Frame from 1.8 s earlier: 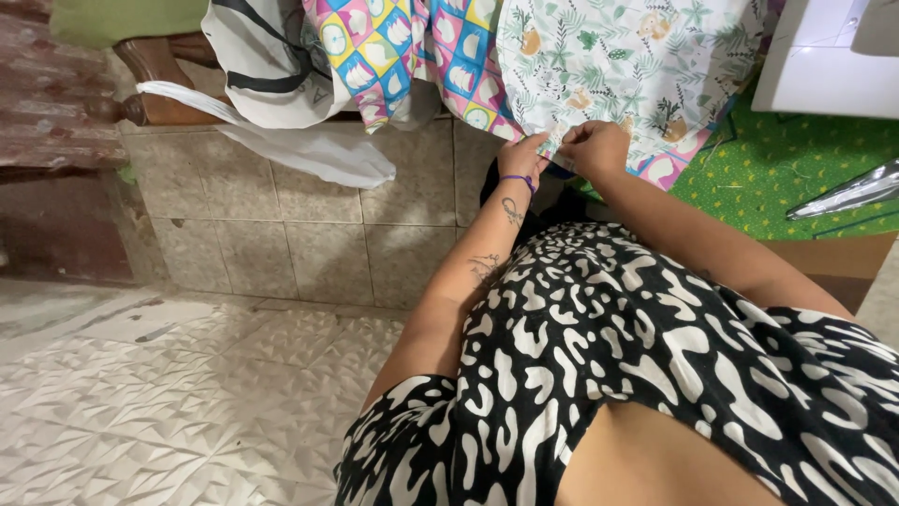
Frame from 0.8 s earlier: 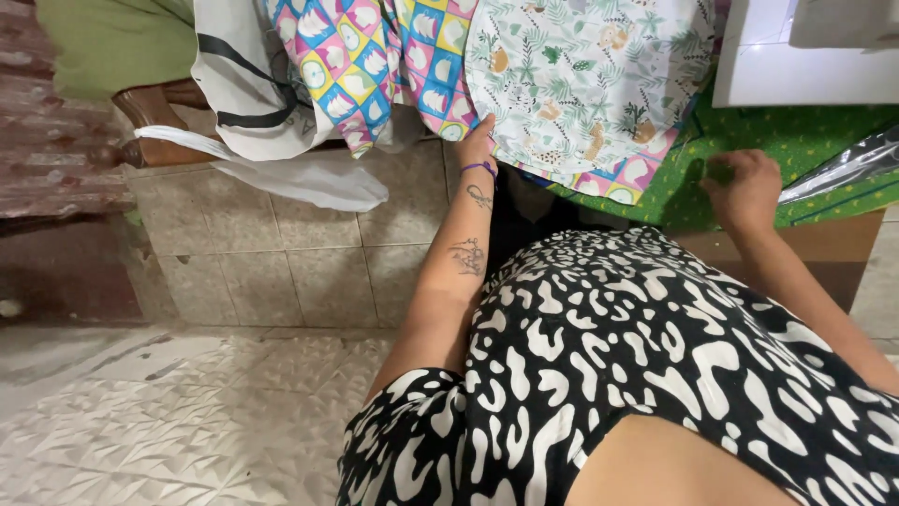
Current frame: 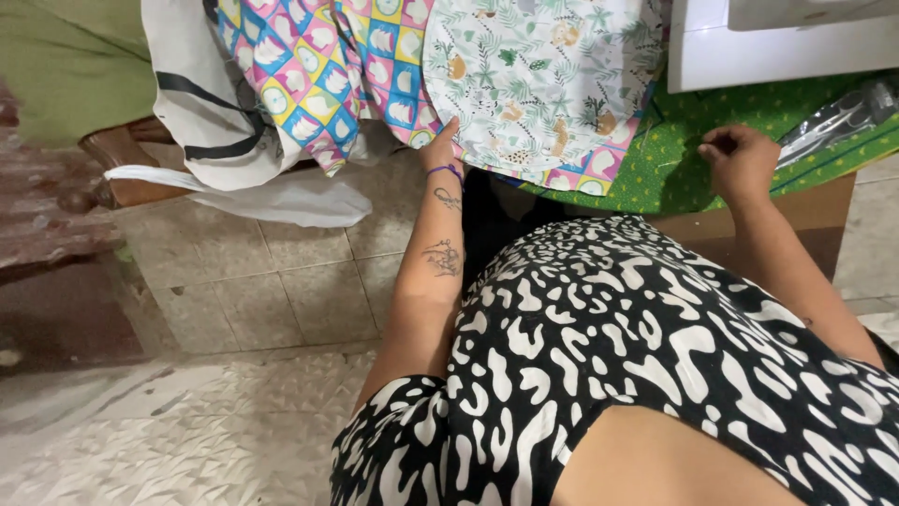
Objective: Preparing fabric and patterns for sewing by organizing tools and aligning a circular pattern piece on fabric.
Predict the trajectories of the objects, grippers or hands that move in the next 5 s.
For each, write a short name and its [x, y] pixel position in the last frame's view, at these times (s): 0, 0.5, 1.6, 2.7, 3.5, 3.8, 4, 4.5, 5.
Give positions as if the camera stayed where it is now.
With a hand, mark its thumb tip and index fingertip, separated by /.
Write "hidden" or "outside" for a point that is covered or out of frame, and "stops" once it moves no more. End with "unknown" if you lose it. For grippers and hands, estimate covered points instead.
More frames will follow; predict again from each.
round white leaf-print pattern piece: [542, 67] [544, 67] [563, 64] [563, 60] [559, 60] [555, 61] stops
left hand: [458, 116]/[446, 127] [459, 115]/[447, 134] [453, 126]/[451, 136] [476, 130]/[457, 132] [473, 130]/[449, 128] [466, 127]/[448, 136] [465, 132]/[447, 144] [471, 133]/[450, 146] [465, 132]/[442, 144]
right hand: [699, 148]/[704, 139] [664, 175]/[662, 163] [488, 133]/[495, 129] [489, 140]/[490, 132] [486, 145]/[484, 140] [479, 147]/[480, 143] [479, 147]/[482, 144] [475, 147]/[484, 141] [481, 152]/[485, 142]

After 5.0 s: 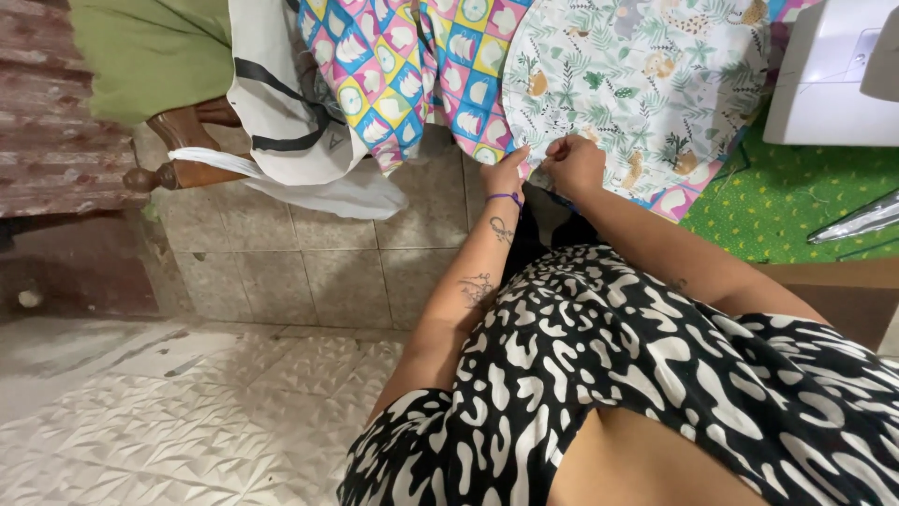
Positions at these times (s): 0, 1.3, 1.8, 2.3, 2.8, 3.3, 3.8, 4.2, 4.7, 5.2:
round white leaf-print pattern piece: [634, 87] [614, 71] stops
pink, blue and yellow checkered fabric: [468, 77] [476, 45] [475, 44] [467, 54] [465, 54] [466, 53] [465, 52] [466, 38] [473, 16] [473, 16]
left hand: [529, 143]/[500, 151] [472, 147]/[470, 152] [462, 125]/[462, 128] [463, 132]/[459, 134] [464, 124]/[464, 122] [469, 123]/[466, 121] [467, 128]/[464, 123] [472, 126]/[461, 129] [612, 29]/outside outside
right hand: [543, 166]/[549, 157] outside outside outside outside outside outside outside outside outside

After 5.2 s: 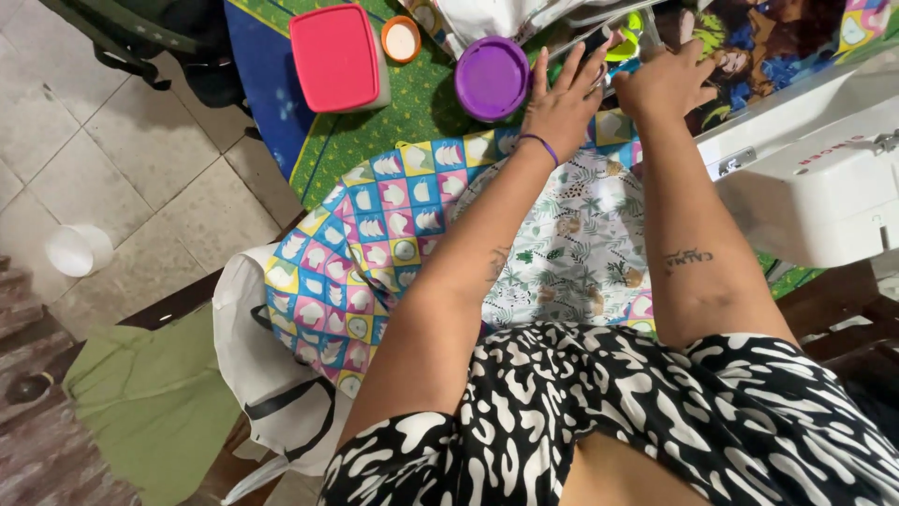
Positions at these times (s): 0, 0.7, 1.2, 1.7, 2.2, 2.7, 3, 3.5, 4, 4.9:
pink, blue and yellow checkered fabric: [419, 239] [419, 239] [419, 239] [419, 239] [419, 239] [419, 239] [419, 239] [407, 231] [416, 240] [418, 265]
left hand: [577, 110]/[601, 86] [593, 94]/[600, 94] [595, 90]/[593, 106] [593, 92]/[584, 114] [586, 109]/[589, 119] [532, 219]/[538, 204] [490, 268]/[492, 257] [481, 325]/[478, 318] [502, 345]/[499, 340] [574, 294]/[552, 256]
right hand: [616, 70]/[652, 60] [634, 71]/[624, 66] [616, 78]/[620, 71] [618, 68]/[634, 67] [620, 60]/[666, 43] [644, 63]/[648, 74] [632, 89]/[634, 90] [651, 98]/[641, 92] [609, 125]/[589, 111] [574, 211]/[566, 207]

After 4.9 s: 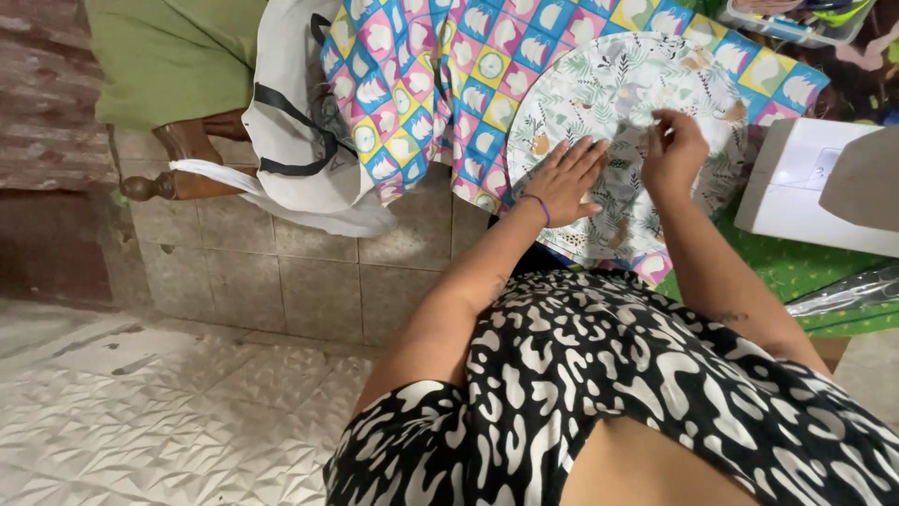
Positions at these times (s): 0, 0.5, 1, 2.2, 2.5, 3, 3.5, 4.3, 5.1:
pink, blue and yellow checkered fabric: [485, 82] [488, 75] [478, 71] [501, 68] [496, 68] [488, 87] [490, 97] [488, 110] [488, 124]
left hand: [598, 205]/[605, 158] [542, 174]/[556, 130] [511, 173]/[536, 123] [565, 16]/outside [540, 5]/outside [540, 59]/[537, 32] [527, 92]/[520, 71] [522, 117]/[507, 87] [521, 123]/[527, 112]
right hand: [659, 124]/[656, 113] [642, 170]/[645, 162] [531, 167]/[536, 163] [526, 159]/[521, 159] [516, 160]/[511, 163] stops

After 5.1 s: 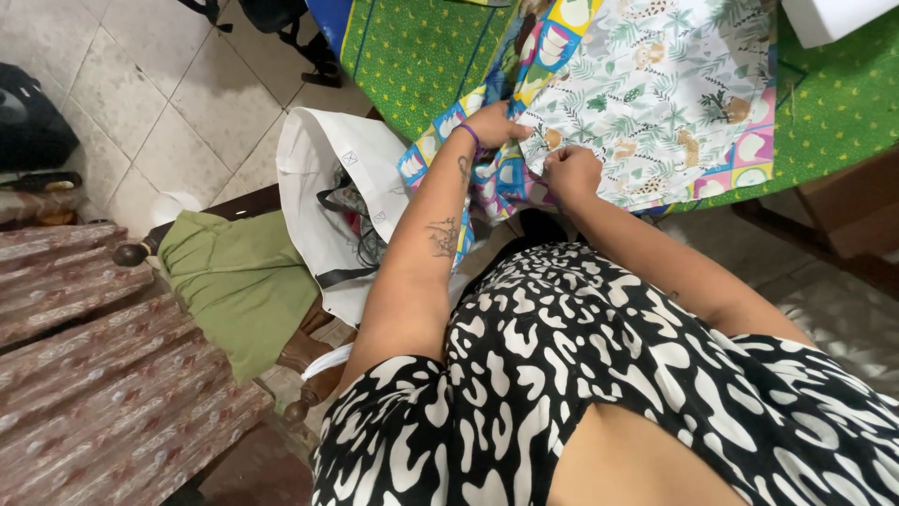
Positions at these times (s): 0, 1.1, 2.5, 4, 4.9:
round white leaf-print pattern piece: [643, 87] [637, 91] [634, 70] stops
pink, blue and yellow checkered fabric: [500, 155] [503, 161] [484, 108] [475, 91] [475, 91]
left hand: [527, 131]/[523, 118] [518, 132]/[510, 129] [457, 73]/[448, 45] [569, 144]/[551, 81] [568, 145]/[547, 86]
right hand: [549, 164]/[546, 168] [550, 167]/[551, 161] [582, 135]/[586, 128] outside outside

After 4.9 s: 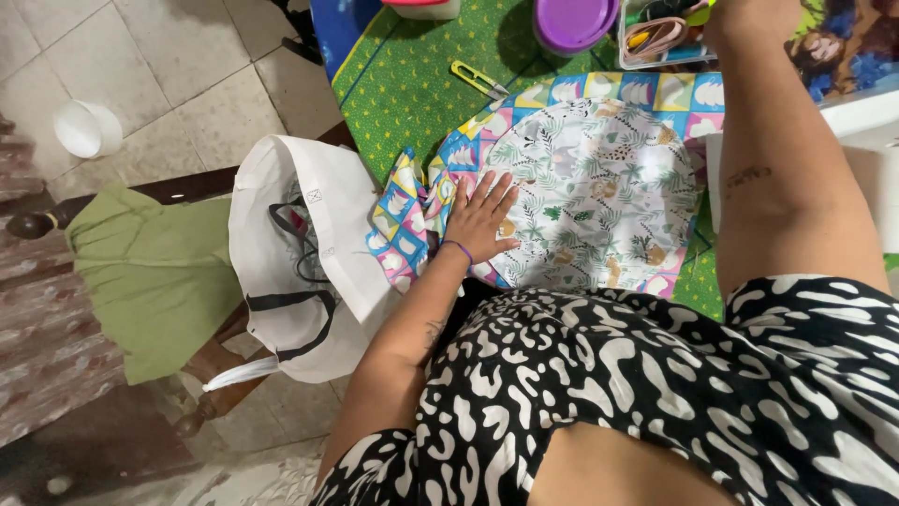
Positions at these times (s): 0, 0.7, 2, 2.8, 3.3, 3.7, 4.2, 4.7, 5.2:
right hand: [707, 32]/[746, 8] [719, 28]/[741, 7] [723, 37]/[746, 26] [694, 32]/[736, 17] [704, 38]/[737, 29] [703, 43]/[739, 32] [705, 42]/[742, 24] [696, 45]/[737, 36] [741, 34]/[759, 4]

